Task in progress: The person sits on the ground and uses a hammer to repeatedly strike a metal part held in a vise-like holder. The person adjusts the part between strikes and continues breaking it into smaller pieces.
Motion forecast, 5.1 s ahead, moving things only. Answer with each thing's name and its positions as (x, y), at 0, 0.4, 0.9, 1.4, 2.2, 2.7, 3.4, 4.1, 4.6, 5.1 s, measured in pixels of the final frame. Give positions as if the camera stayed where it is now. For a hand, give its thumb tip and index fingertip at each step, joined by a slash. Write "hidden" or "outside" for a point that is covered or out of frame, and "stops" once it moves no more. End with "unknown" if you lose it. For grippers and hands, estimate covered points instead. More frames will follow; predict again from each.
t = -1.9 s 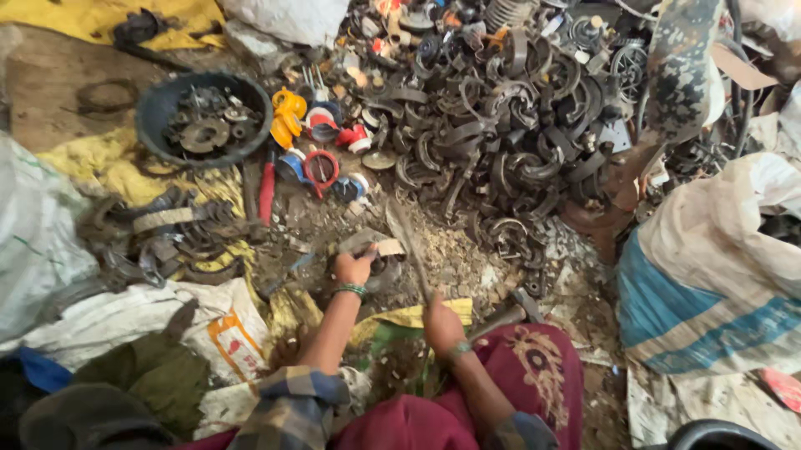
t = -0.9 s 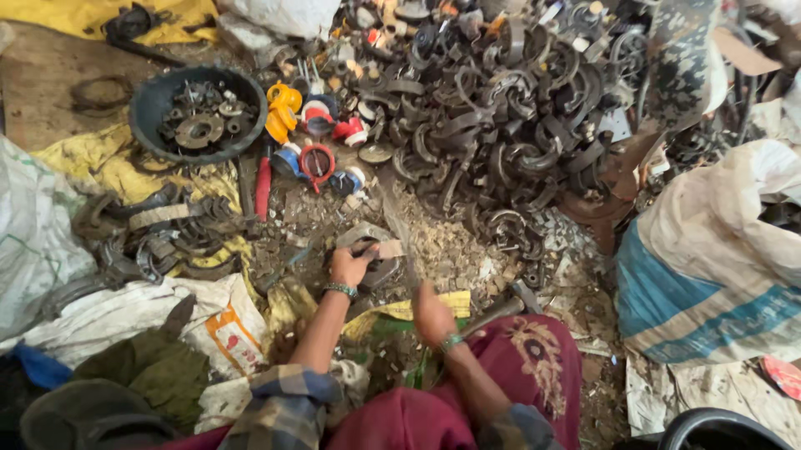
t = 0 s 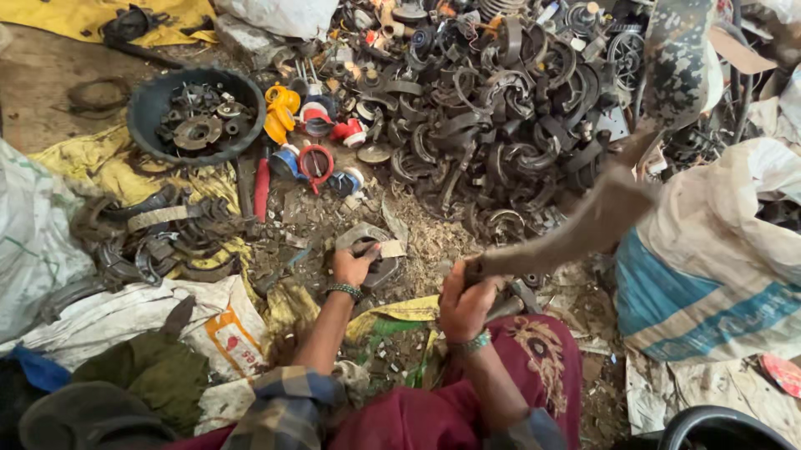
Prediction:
long curved metal chopping blade: (569, 238) (464, 199) (407, 228) (416, 217) (476, 213) (555, 242) (415, 252) (410, 230) (418, 248) (422, 225)
curved brake shoe with tan lining: (384, 250) (381, 249) (377, 243) (382, 244) (383, 244) (384, 244) (375, 241) (374, 237) (373, 264) (371, 265)
left hand: (378, 247)/(374, 246) (372, 248)/(367, 252) (372, 243)/(363, 245) (376, 244)/(369, 244) (378, 244)/(370, 242) (379, 245)/(372, 245) (371, 241)/(359, 248) (369, 239)/(358, 245) (384, 274)/(380, 263) (375, 285)/(377, 279)
right hand: (453, 274)/(463, 269) (439, 281)/(451, 277) (419, 299)/(429, 293) (423, 288)/(434, 286) (436, 280)/(440, 279) (446, 275)/(453, 273) (423, 303)/(433, 300) (421, 301)/(431, 296) (414, 303)/(425, 302) (416, 292)/(427, 288)

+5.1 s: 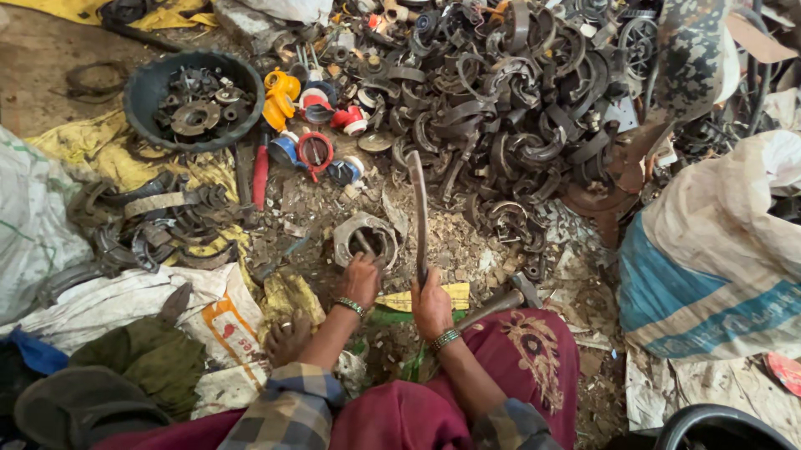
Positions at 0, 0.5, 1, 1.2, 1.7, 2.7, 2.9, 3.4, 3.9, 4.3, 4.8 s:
long curved metal chopping blade: (421, 215) (418, 212) (396, 236) (402, 218) (407, 238) (414, 249) (473, 185) (442, 189) (434, 201) (403, 254) (421, 214)
left hand: (373, 275)/(376, 269) (377, 267)/(378, 267) (380, 271)/(377, 270) (378, 265)/(374, 260) (363, 258)/(362, 246) (360, 257)/(357, 260) (361, 254)/(360, 257) (364, 248)/(363, 245) (361, 252)/(358, 257) stops
right hand: (414, 283)/(425, 279) (414, 282)/(424, 277) (411, 288)/(419, 282) (412, 286)/(423, 281) (415, 296)/(427, 293) (420, 296)/(430, 285) (436, 271)/(449, 265) (430, 275)/(442, 272) (429, 277)/(440, 270) (415, 291)/(425, 290) (425, 280)/(434, 279)

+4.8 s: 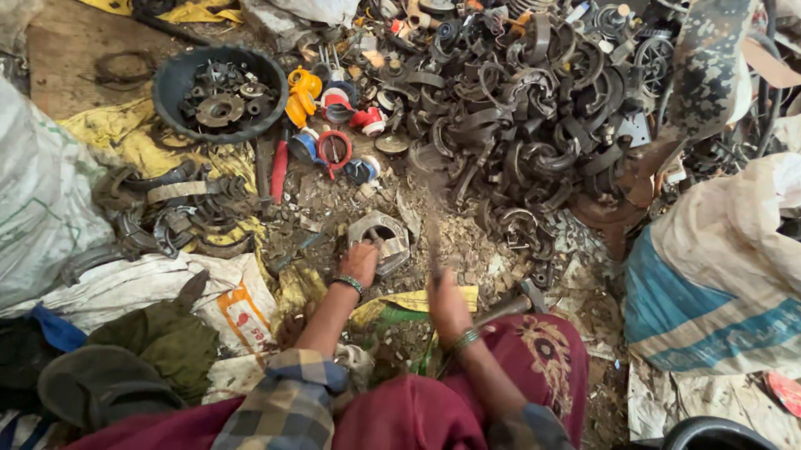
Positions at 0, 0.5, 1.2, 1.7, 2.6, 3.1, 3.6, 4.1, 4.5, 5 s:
long curved metal chopping blade: (433, 219) (561, 196) (423, 236) (503, 199) (466, 190) (431, 207) (427, 235) (406, 250) (535, 220) (528, 193)
right hand: (435, 283)/(443, 282) (460, 259)/(467, 257) (429, 281)/(438, 280) (441, 265)/(447, 263) (444, 271)/(451, 269) (432, 281)/(444, 277) (426, 284)/(436, 282) (422, 293)/(434, 291) (445, 274)/(454, 268) (446, 266)/(457, 260)

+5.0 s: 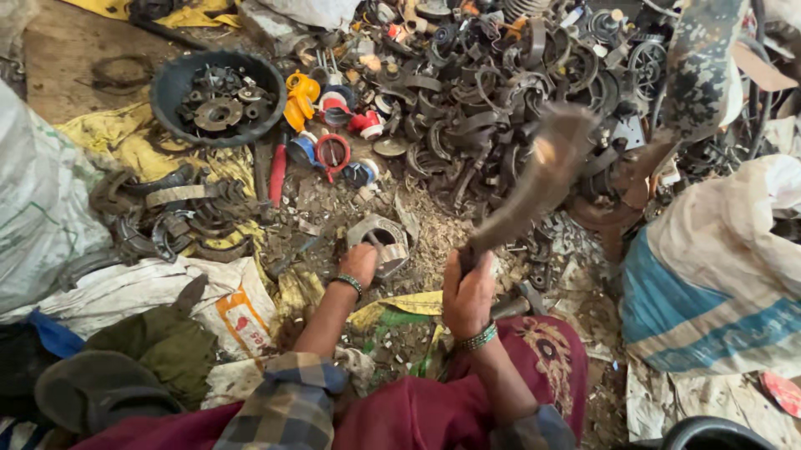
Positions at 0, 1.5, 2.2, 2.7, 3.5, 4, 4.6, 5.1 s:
long curved metal chopping blade: (532, 194) (406, 246) (456, 220) (487, 218) (413, 242) (418, 235) (452, 193) (422, 221)
curved brake shoe with tan lining: (386, 252) (387, 255) (393, 256) (396, 258) (399, 258) (398, 251) (391, 248) (370, 250)
left hand: (370, 250)/(369, 257) (394, 240)/(386, 254) (390, 241)/(382, 259) (393, 243)/(383, 263) (398, 243)/(386, 261) (392, 240)/(387, 256) (392, 235)/(381, 256) (366, 234)/(359, 259)
right hand: (450, 265)/(461, 260) (420, 303)/(429, 298) (434, 292)/(442, 289) (440, 288)/(448, 287) (425, 294)/(435, 290) (427, 292)/(438, 289) (441, 274)/(451, 273) (427, 293)/(439, 290)

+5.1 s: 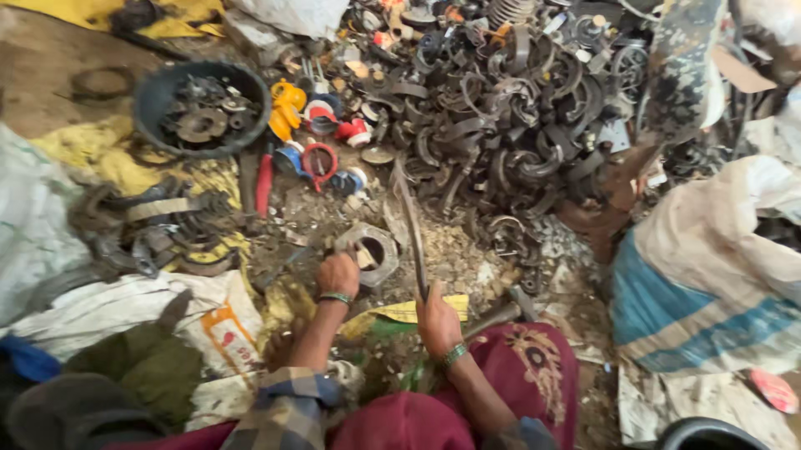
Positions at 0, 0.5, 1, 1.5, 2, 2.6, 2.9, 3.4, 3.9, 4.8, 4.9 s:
long curved metal chopping blade: (412, 229) (450, 220) (445, 203) (445, 207) (430, 212) (393, 245) (438, 216) (473, 221) (474, 221) (494, 210) (508, 218)
curved brake shoe with tan lining: (360, 259) (385, 261) (386, 263) (381, 259) (363, 261) (379, 261) stops
left hand: (356, 243)/(350, 269) (377, 243)/(370, 268) (379, 245)/(371, 269) (376, 242)/(368, 265) (356, 244)/(350, 272) (370, 243)/(364, 265) stops
right hand: (419, 302)/(432, 298) (422, 291)/(431, 288) (432, 290)/(433, 288) (428, 288)/(430, 293) (427, 288)/(435, 284) (404, 301)/(416, 298) (419, 293)/(422, 291) (428, 285)/(433, 287) (430, 284)/(438, 285) (437, 280)/(440, 279) (438, 276)/(440, 276)

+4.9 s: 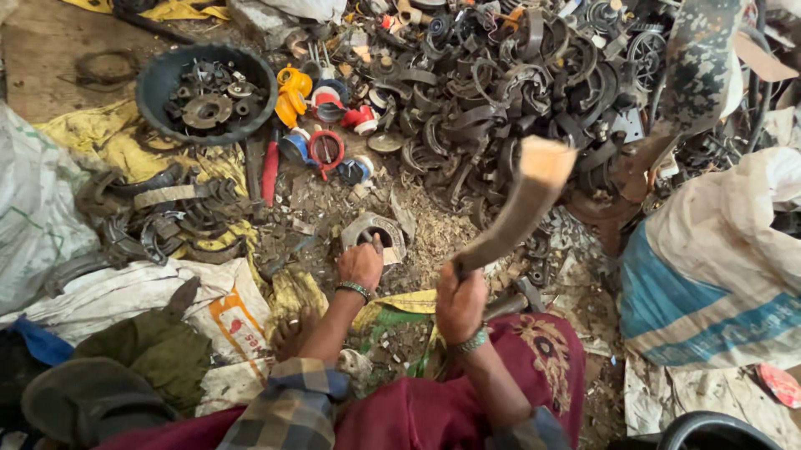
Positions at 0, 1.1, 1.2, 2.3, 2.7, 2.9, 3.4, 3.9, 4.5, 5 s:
long curved metal chopping blade: (519, 212) (482, 217) (399, 234) (407, 235) (435, 224) (424, 229) (400, 235) (414, 224) (420, 223) (401, 247)
left hand: (379, 237)/(370, 260) (382, 241)/(371, 269) (383, 243)/(371, 259) (368, 236)/(358, 265) (392, 256)/(377, 251) (379, 268)/(378, 257) (389, 278)/(380, 275) (382, 276)/(379, 273) (371, 271)/(361, 264) (362, 261)/(364, 251)
right hand: (447, 270)/(448, 270) (431, 274)/(433, 279) (412, 283)/(423, 284) (411, 289)/(423, 288) (425, 284)/(432, 290) (419, 282)/(428, 288) (405, 287)/(417, 287) (412, 284)/(423, 284) (418, 286)/(428, 286) (410, 299)/(422, 300)

